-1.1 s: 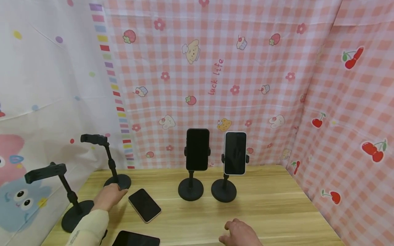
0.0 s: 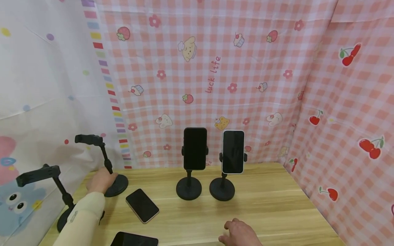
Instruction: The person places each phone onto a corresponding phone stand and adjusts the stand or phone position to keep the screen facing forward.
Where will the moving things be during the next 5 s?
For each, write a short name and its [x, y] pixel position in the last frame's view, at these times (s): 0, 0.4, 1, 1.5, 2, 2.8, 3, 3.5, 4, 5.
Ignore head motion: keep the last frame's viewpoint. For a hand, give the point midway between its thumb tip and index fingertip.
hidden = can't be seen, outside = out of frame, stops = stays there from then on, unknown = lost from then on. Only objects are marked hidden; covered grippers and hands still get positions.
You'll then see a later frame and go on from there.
black phone stand: [108, 165] [108, 165] [107, 164] [108, 164] [108, 164] [107, 164] [108, 163] [115, 160] [127, 158] [151, 162]
left hand: [115, 172] [110, 167] [110, 162] [111, 162] [111, 162] [111, 162] [112, 161] [119, 160] [131, 156] [155, 158]

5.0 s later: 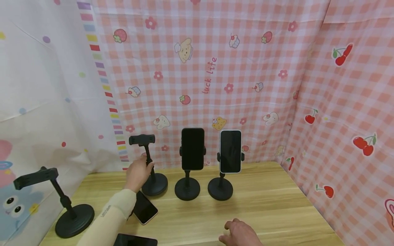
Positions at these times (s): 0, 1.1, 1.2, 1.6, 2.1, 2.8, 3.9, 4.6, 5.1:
black phone stand: [150, 163] [157, 169] [156, 169] [157, 169] [156, 170] stops
left hand: [153, 159] [160, 168] [160, 168] [160, 167] [159, 169] [160, 169] [158, 163] [154, 148] [160, 146]

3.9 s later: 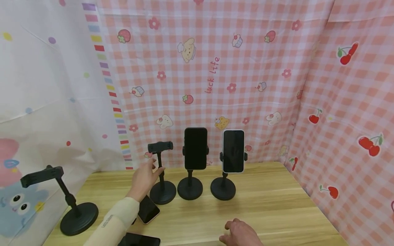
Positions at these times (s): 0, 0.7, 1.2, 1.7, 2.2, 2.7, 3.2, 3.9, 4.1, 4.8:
left hand: [161, 162] [157, 147] [163, 145] [162, 146] [162, 146] [163, 146] [163, 146] [161, 144] [158, 144] [141, 157]
right hand: [221, 232] [221, 232] [220, 232] [219, 232] [217, 234] [211, 227] [202, 222] [192, 216] [189, 214] [175, 207]

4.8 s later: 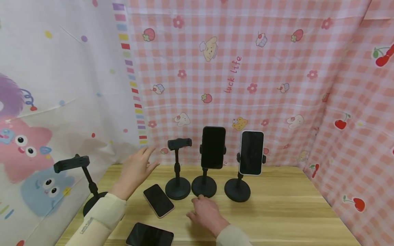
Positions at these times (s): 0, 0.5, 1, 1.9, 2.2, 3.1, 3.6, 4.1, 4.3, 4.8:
left hand: [159, 153] [147, 167] [137, 186] [134, 190] [135, 191] stops
right hand: [190, 204] [183, 203] [176, 204] [169, 206] [167, 207] [166, 206] [168, 208] [172, 210] stops

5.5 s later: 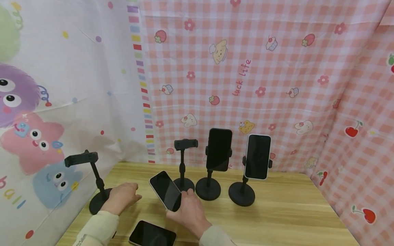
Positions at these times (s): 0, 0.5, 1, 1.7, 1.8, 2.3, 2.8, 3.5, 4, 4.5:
black phone stand: [182, 168] [182, 168] [182, 168] [182, 168] [182, 168] [182, 168] [182, 168] [182, 168] [182, 168] [180, 186]
black phone with pink edge: [167, 191] [165, 189] [165, 184] [168, 174] [169, 172] [173, 165] [178, 158] [184, 151] [186, 149] [186, 148]
left hand: [140, 191] [140, 190] [143, 189] [147, 183] [147, 182] [152, 178] [156, 171] [167, 154] [177, 144] [178, 145]
right hand: [175, 200] [173, 195] [172, 192] [173, 183] [173, 182] [176, 175] [180, 169] [184, 161] [185, 159] [184, 158]

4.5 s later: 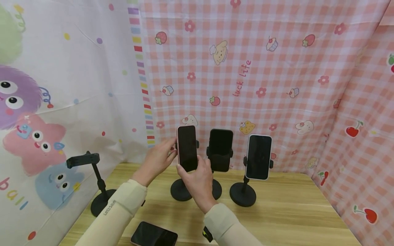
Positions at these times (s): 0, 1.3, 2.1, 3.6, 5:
black phone stand: [181, 187] [180, 184] [180, 178] [180, 173] [182, 171]
right hand: [185, 159] [185, 156] [185, 155] [188, 151] [189, 144]

